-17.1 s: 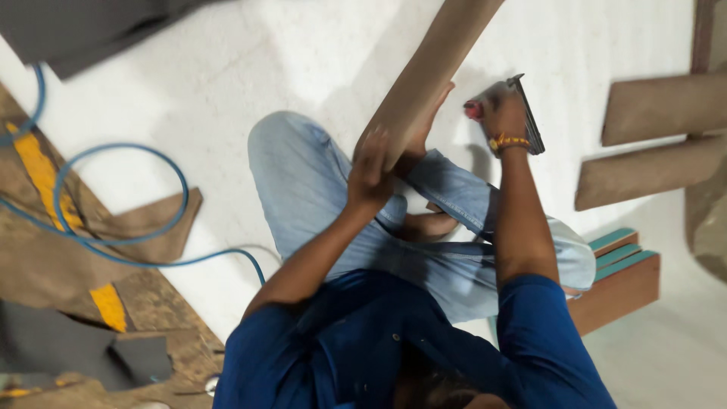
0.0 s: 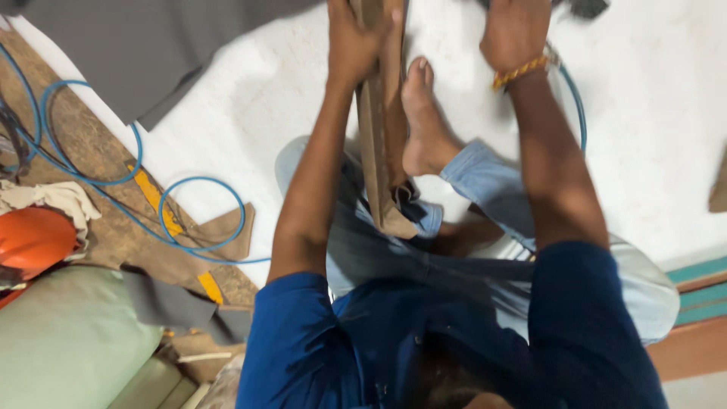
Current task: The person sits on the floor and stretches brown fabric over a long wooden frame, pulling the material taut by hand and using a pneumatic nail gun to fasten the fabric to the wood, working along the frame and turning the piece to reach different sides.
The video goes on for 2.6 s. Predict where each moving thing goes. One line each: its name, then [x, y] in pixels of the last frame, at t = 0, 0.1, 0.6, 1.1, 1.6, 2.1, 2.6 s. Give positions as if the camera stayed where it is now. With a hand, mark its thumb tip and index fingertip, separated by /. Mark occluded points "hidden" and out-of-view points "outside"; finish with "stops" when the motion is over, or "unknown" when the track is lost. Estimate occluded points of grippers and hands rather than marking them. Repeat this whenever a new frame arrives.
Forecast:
grey and red pneumatic nail gun: hidden outside outside outside outside [417, 9] outside
left hand: [393, 12]/outside [403, 34]/outside [393, 56]/outside [388, 58]/outside [364, 60]/outside [368, 65]/[361, 15] [386, 60]/[376, 5]

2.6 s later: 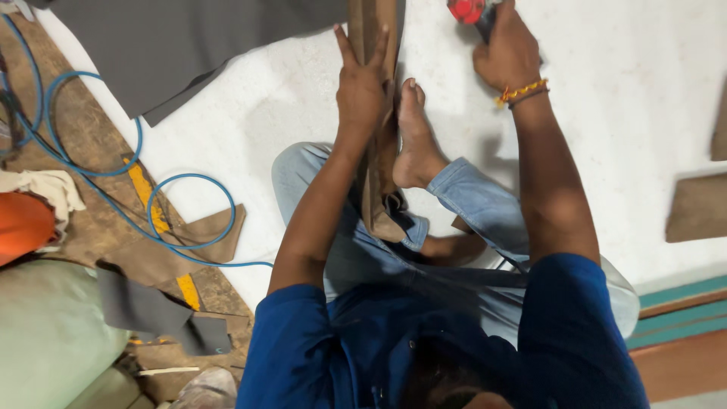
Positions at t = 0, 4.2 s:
grey and red pneumatic nail gun: [482, 14] [534, 60]
long wooden frame with brown fabric: [379, 105] [441, 85]
left hand: [385, 82]/[380, 33] outside
right hand: [484, 45]/[495, 9] [418, 33]/outside

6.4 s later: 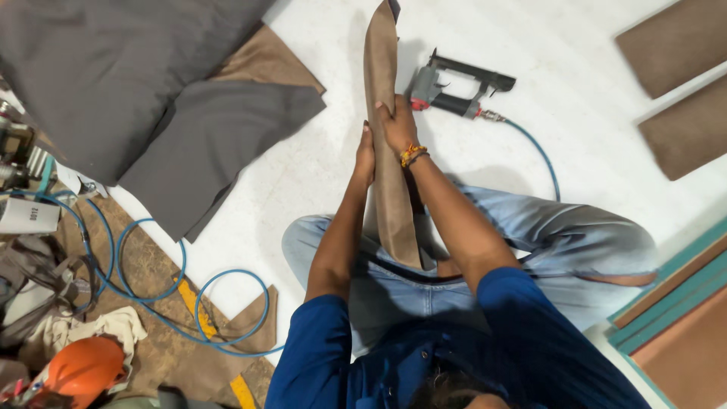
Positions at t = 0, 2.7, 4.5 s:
long wooden frame with brown fabric: [389, 142] [389, 148] [358, 162]
left hand: [365, 114]/[373, 109] [350, 70]/[365, 70] [329, 86]/[327, 81]

